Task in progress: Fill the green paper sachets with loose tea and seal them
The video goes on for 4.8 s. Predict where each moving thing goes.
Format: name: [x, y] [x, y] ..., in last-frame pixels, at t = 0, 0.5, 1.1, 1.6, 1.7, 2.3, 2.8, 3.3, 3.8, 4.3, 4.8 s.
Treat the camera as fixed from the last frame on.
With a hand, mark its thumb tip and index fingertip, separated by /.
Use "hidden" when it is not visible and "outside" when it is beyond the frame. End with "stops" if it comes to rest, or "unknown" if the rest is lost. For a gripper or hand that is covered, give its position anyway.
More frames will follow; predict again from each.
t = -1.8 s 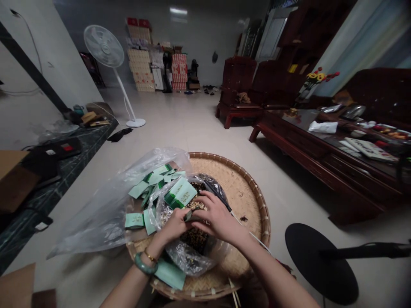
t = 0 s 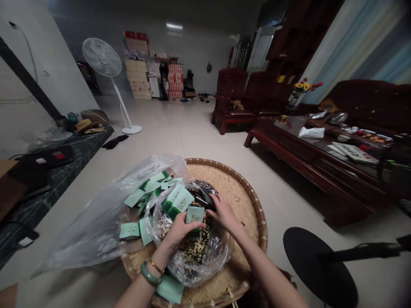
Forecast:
green paper sachet: [195, 217] [193, 217] [194, 223] [195, 221] [195, 220] [194, 220] [194, 220] [194, 220] [192, 215] [195, 225] [196, 227]
black corded heat sealer: [207, 199] [209, 196] [207, 212] [207, 209] [208, 207] [206, 207] [206, 207] [207, 209] [214, 212] [224, 220] [224, 220]
left hand: [204, 222]/[203, 215] [202, 221]/[202, 216] [204, 229]/[203, 223] [204, 224]/[202, 222] [204, 224]/[202, 222] [204, 223]/[202, 221] [204, 223]/[201, 222] [203, 223]/[200, 221] [201, 221]/[200, 216] [198, 215]/[199, 216] [195, 214]/[200, 218]
right hand: [209, 208]/[209, 194] [215, 206]/[212, 193] [214, 222]/[204, 210] [213, 217]/[204, 209] [215, 215]/[207, 206] [212, 215]/[203, 208] [212, 215]/[204, 207] [213, 215]/[205, 207] [216, 216]/[213, 203] [200, 217]/[201, 221] [199, 217]/[199, 217]

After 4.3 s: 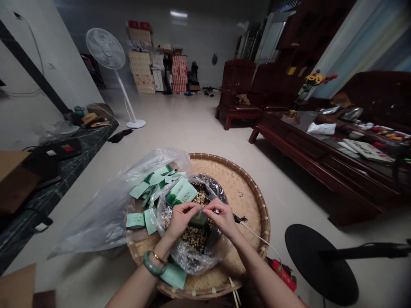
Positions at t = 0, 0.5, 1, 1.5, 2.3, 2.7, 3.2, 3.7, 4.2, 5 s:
green paper sachet: [198, 217] [199, 220] [163, 185] hidden hidden hidden hidden hidden hidden hidden
green paper sachet: hidden hidden [185, 194] [186, 193] [188, 194] [194, 208] [198, 211] [198, 213] [198, 213] [199, 207]
black corded heat sealer: [226, 214] [226, 214] [216, 209] [216, 213] [232, 213] stops
left hand: [201, 208]/[202, 209] [198, 207]/[203, 211] [156, 183]/[152, 181] [184, 201]/[185, 195] [184, 199]/[184, 201] [193, 202]/[192, 204] [195, 205]/[194, 207] [196, 207]/[196, 209] [195, 208]/[194, 209] [186, 199]/[190, 200]
right hand: [203, 210]/[204, 214] [202, 210]/[202, 211] [223, 208]/[219, 205] [220, 216]/[218, 206] [210, 205]/[209, 192] [204, 199]/[202, 186] [209, 198]/[205, 190] [210, 200]/[206, 194] [209, 202]/[205, 196] [202, 213]/[202, 210]

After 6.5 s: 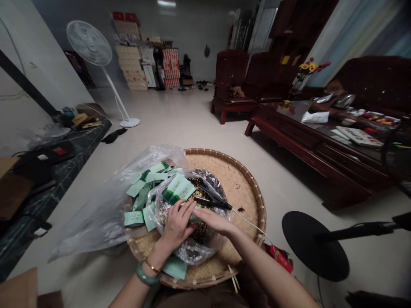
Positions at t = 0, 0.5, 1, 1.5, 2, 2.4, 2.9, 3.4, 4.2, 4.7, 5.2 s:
green paper sachet: [195, 216] [184, 211] [178, 212] [179, 212] [181, 213] [189, 213] [187, 214] [188, 215] [187, 217] [183, 219] [174, 215]
left hand: [191, 221]/[195, 202] [187, 215]/[184, 205] [182, 217]/[176, 199] [184, 218]/[175, 198] [186, 218]/[181, 200] [193, 218]/[185, 197] [193, 218]/[184, 196] [191, 218]/[183, 196] [191, 221]/[192, 208] [192, 223]/[188, 212] [184, 217]/[177, 207]
right hand: [193, 210]/[187, 218] [206, 206]/[201, 208] [191, 239]/[188, 206] [195, 225]/[191, 214] [207, 199]/[199, 206] [210, 185]/[198, 187] [201, 197]/[193, 192] [196, 209]/[188, 197] [197, 214]/[188, 213] [196, 216]/[192, 217] [218, 207]/[214, 195]

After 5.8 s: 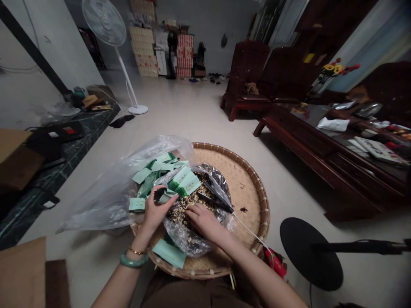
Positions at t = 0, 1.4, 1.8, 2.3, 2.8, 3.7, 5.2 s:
green paper sachet: [162, 196] [177, 198] [180, 197] [185, 193] [184, 197] [182, 196] [186, 193]
left hand: [175, 194]/[166, 189] [187, 200]/[180, 190] [190, 200]/[183, 190] [190, 196]/[184, 188] [189, 200]/[185, 192] [184, 199]/[185, 193] [182, 198]/[187, 197]
right hand: [190, 220]/[185, 214] [225, 187]/[218, 179] [229, 186]/[220, 176] [225, 188]/[222, 179] [220, 193]/[214, 191] [219, 187]/[215, 177] [192, 187]/[189, 183]

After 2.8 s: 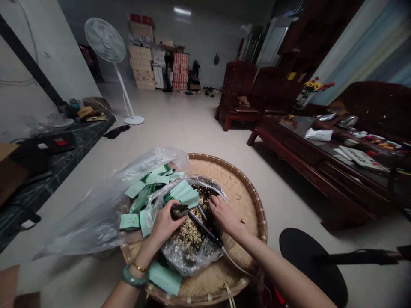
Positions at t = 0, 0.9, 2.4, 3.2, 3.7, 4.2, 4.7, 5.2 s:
green paper sachet: [179, 211] [177, 211] [181, 208] [183, 209] [183, 209] [182, 209] [187, 212] [197, 207]
left hand: [185, 214]/[180, 205] [179, 214]/[180, 208] [177, 213]/[182, 212] [179, 215]/[183, 213] [178, 214]/[182, 214] [187, 219]/[186, 197] [195, 221]/[191, 211] [190, 218]/[184, 230]
right hand: [216, 205]/[210, 203] [214, 199]/[211, 189] [187, 201]/[184, 197] [189, 209]/[185, 205] [186, 214]/[182, 206] [188, 213]/[189, 216] [190, 216]/[189, 217] [201, 197]/[203, 210]

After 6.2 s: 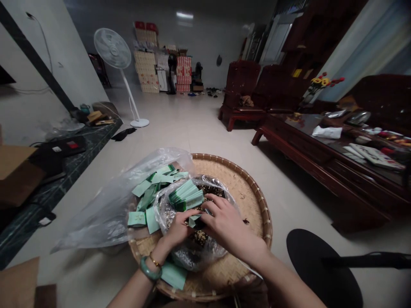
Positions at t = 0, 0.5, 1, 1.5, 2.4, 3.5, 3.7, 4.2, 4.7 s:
green paper sachet: [193, 220] [194, 222] [194, 224] [196, 227] [199, 221] [198, 224] [190, 216] [182, 213] [195, 222]
black corded heat sealer: [212, 229] [212, 229] [212, 229] [212, 229] [212, 229] [212, 229] [212, 229] [209, 215] [211, 213]
left hand: [197, 224]/[202, 214] [196, 227]/[203, 220] [198, 225]/[205, 220] [200, 235]/[201, 230] [204, 241]/[203, 231] [204, 236]/[202, 226] [199, 227]/[196, 218] [193, 219]/[190, 212] [203, 233]/[200, 224]
right hand: [202, 224]/[199, 223] [192, 234]/[197, 226] [200, 230]/[198, 231] [202, 225]/[199, 228] [198, 200]/[205, 207] [194, 210]/[197, 215] [210, 202]/[209, 203] [209, 226]/[210, 215] [213, 226]/[211, 212]

